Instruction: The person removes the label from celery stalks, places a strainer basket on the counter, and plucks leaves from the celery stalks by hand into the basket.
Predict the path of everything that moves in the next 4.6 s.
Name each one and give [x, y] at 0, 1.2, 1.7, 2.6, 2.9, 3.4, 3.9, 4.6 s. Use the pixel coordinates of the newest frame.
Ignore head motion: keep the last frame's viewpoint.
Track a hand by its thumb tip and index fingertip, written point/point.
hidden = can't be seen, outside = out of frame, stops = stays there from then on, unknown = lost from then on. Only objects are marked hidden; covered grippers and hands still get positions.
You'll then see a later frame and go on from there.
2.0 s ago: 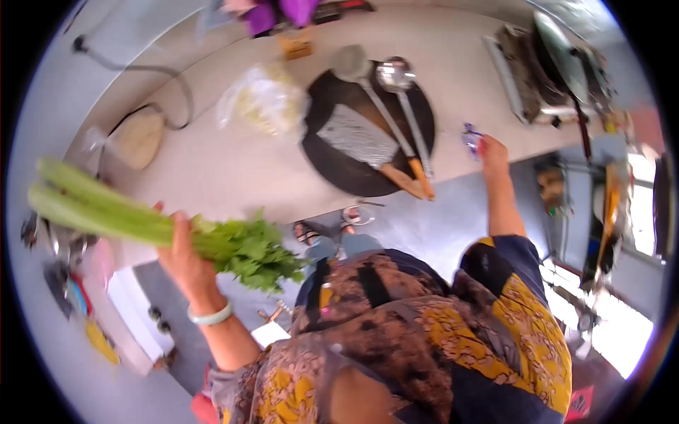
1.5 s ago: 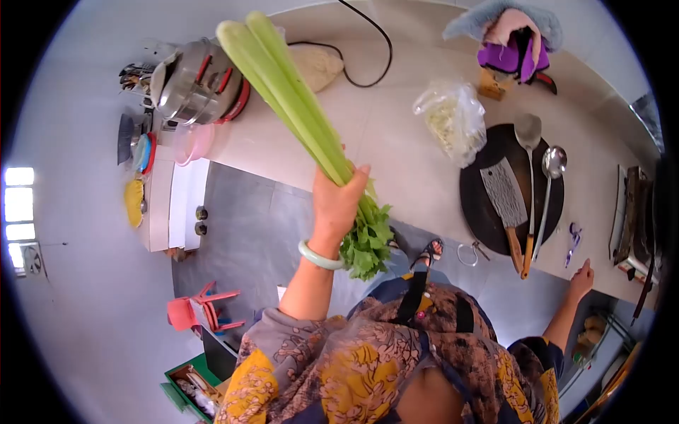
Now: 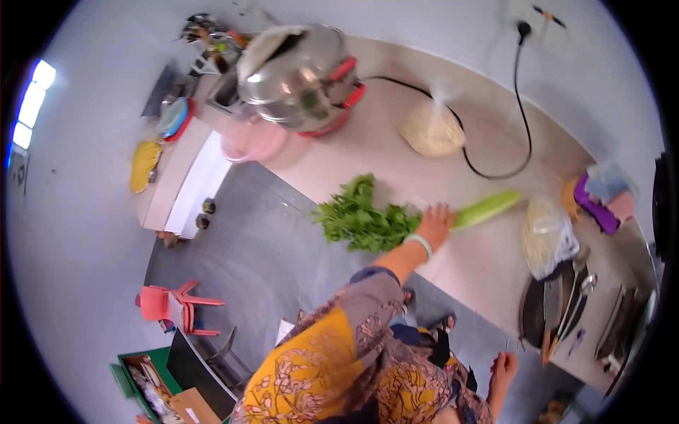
nested blue and pale green baskets with plastic film: [173, 117] [173, 117] [173, 117] [173, 117] [173, 117] [173, 117] [172, 116] [185, 77]
left hand: [443, 228]/[452, 210] [280, 340]/[282, 339] [222, 289]/[222, 286] [201, 266]/[202, 268] [172, 207]/[173, 208] [166, 147]/[170, 149] [172, 138]/[175, 140] [167, 140]/[170, 140]
right hand: [501, 354]/[498, 356] [405, 296]/[410, 289] [298, 263]/[305, 257] [210, 177]/[214, 177] [189, 153]/[191, 154] [193, 106]/[196, 104] [181, 109]/[184, 110] [194, 80]/[195, 81]

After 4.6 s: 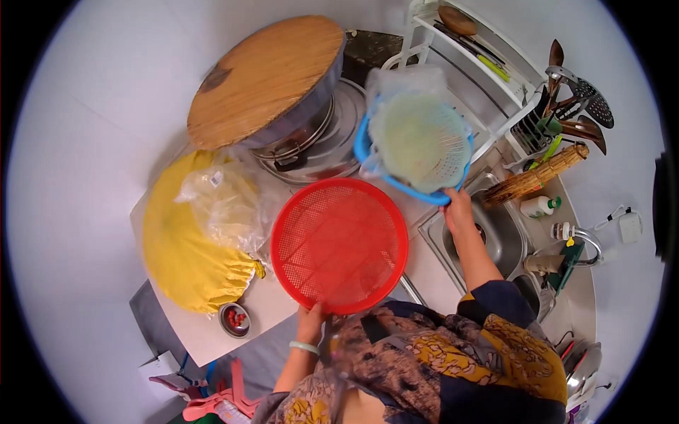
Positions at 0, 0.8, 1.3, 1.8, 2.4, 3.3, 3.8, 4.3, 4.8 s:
large leafy celery bunch: [523, 418] [523, 418] [523, 418] [523, 418] [523, 418] [529, 415] [525, 398] [521, 395] [529, 398]
red strainer basket: [339, 246] [324, 243] [372, 297] [448, 389] outside outside outside outside outside
nested blue and pale green baskets with plastic film: [418, 143] [443, 106] [443, 106] [443, 106] [443, 106] hidden hidden hidden hidden
left hand: [320, 302]/[321, 296] [308, 306]/[312, 300] [317, 331]/[324, 314] [388, 397]/[402, 380] outside outside [524, 413]/[534, 407] [520, 412]/[529, 404] [540, 410]/[548, 403]
right hand: [445, 185]/[443, 184] [442, 160]/[437, 158] [413, 325]/[414, 312] [442, 421]/[448, 413] outside outside outside outside outside

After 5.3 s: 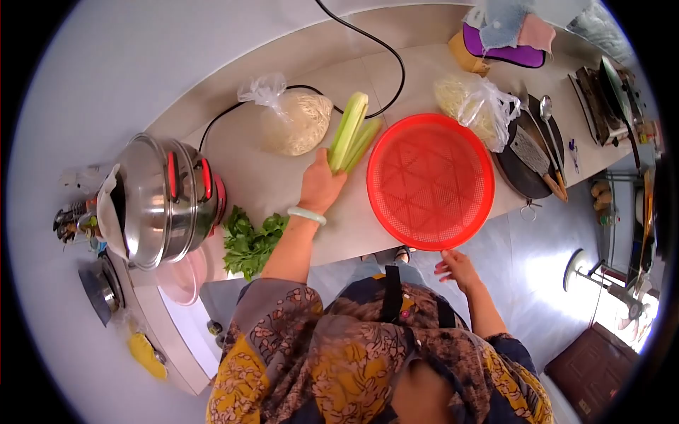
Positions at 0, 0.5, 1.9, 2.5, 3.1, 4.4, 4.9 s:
large leafy celery bunch: [316, 189] [231, 200] [121, 303] [197, 234] [302, 214] [319, 235] [333, 248]
left hand: [341, 170]/[329, 155] [225, 153]/[225, 127] unknown
right hand: [442, 254]/[439, 255] [445, 257]/[443, 253] [398, 197]/[385, 190] [323, 301]/[309, 280] [364, 259]/[333, 249] [397, 255]/[375, 259] [400, 298]/[383, 297]

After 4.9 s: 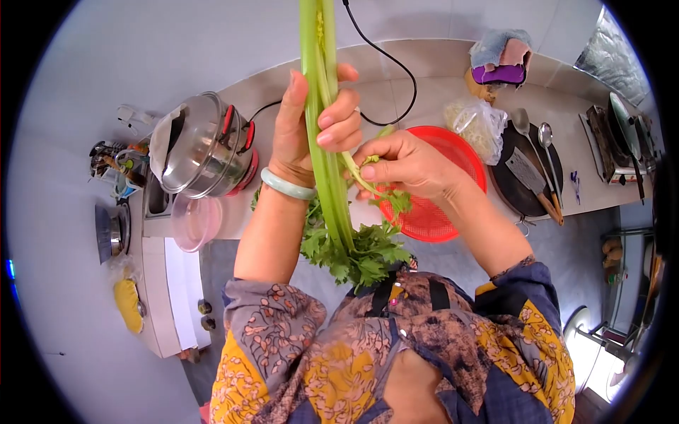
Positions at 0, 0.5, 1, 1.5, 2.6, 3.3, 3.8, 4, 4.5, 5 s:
large leafy celery bunch: [326, 148] [320, 145] [322, 135] [320, 114] [327, 118] [373, 118] [351, 104] [358, 106] [381, 100] [352, 110]
small clump of pale celery leaves: hidden hidden hidden hidden [400, 189] [419, 174] [434, 208] [439, 194] stops
left hand: [286, 68]/[355, 70] [281, 70]/[345, 72] [291, 70]/[352, 75] [277, 45]/[337, 42] [301, 44]/[336, 50] [365, 61]/[377, 71] [328, 54]/[350, 54] [335, 59]/[359, 56] [381, 76]/[393, 78] [351, 78]/[358, 79]
right hand: [364, 171]/[352, 176] [363, 171]/[362, 171] [363, 163]/[361, 179] [392, 151]/[378, 151] [386, 163]/[383, 174] [415, 148]/[417, 157] [434, 192]/[442, 180] [439, 162]/[438, 148] [415, 141]/[416, 142] [414, 162]/[417, 160]

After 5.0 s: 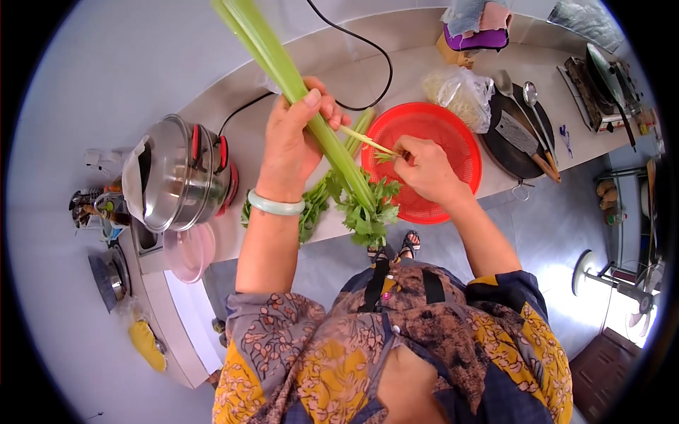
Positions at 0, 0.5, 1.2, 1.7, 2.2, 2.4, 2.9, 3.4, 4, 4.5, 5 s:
large leafy celery bunch: [320, 129] [306, 129] [320, 133] [300, 127] [309, 131] [311, 132] [299, 130] [291, 133] [286, 131] [272, 112] [254, 117]
dark green celery leaf sprig: hidden hidden hidden [395, 233] [392, 231] [389, 232] [377, 237] [389, 238] [384, 218] [400, 191] [441, 188]
left hand: [312, 94]/[320, 90] [278, 74]/[281, 74] [314, 73]/[299, 66] [306, 72]/[305, 69] [306, 71]/[303, 69] [308, 72]/[306, 71] [282, 69]/[279, 66] [270, 73]/[269, 70] [266, 71]/[261, 68] [242, 59]/[232, 60] [211, 57]/[205, 63]
right hand: [398, 159]/[401, 156] [440, 176]/[440, 164] [365, 181]/[359, 171] [368, 175]/[367, 179] [362, 177]/[356, 184] [360, 175]/[352, 181] [368, 195]/[357, 204] [363, 200]/[347, 204] [362, 180]/[363, 191] [400, 165]/[391, 172] [434, 154]/[435, 152]

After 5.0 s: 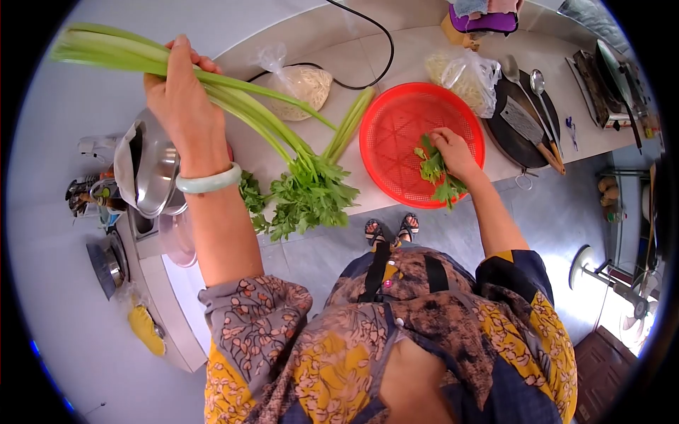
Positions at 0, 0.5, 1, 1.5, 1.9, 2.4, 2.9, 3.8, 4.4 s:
large leafy celery bunch: [233, 101] [251, 101] [247, 124] [270, 120] [251, 122] [227, 111] [252, 144] [319, 145] [339, 137]
single celery stalk: hidden hidden hidden [292, 134] [305, 105] [308, 65] [456, 76] [511, 132] [445, 94]
left hand: [184, 39]/[179, 46] [204, 31]/[200, 39] [185, 60]/[197, 37] [232, 44]/[242, 40] [218, 51]/[230, 52] [236, 62]/[242, 59] [276, 143]/[281, 117] [333, 132]/[322, 114] [425, 131]/[424, 109]
right hand: [435, 138]/[435, 136] [322, 139]/[323, 93] [342, 182]/[327, 167] [353, 195]/[352, 187] [376, 172]/[371, 171] [381, 165]/[367, 148] [482, 107]/[472, 95] [546, 66]/[537, 64] [499, 34]/[490, 34]

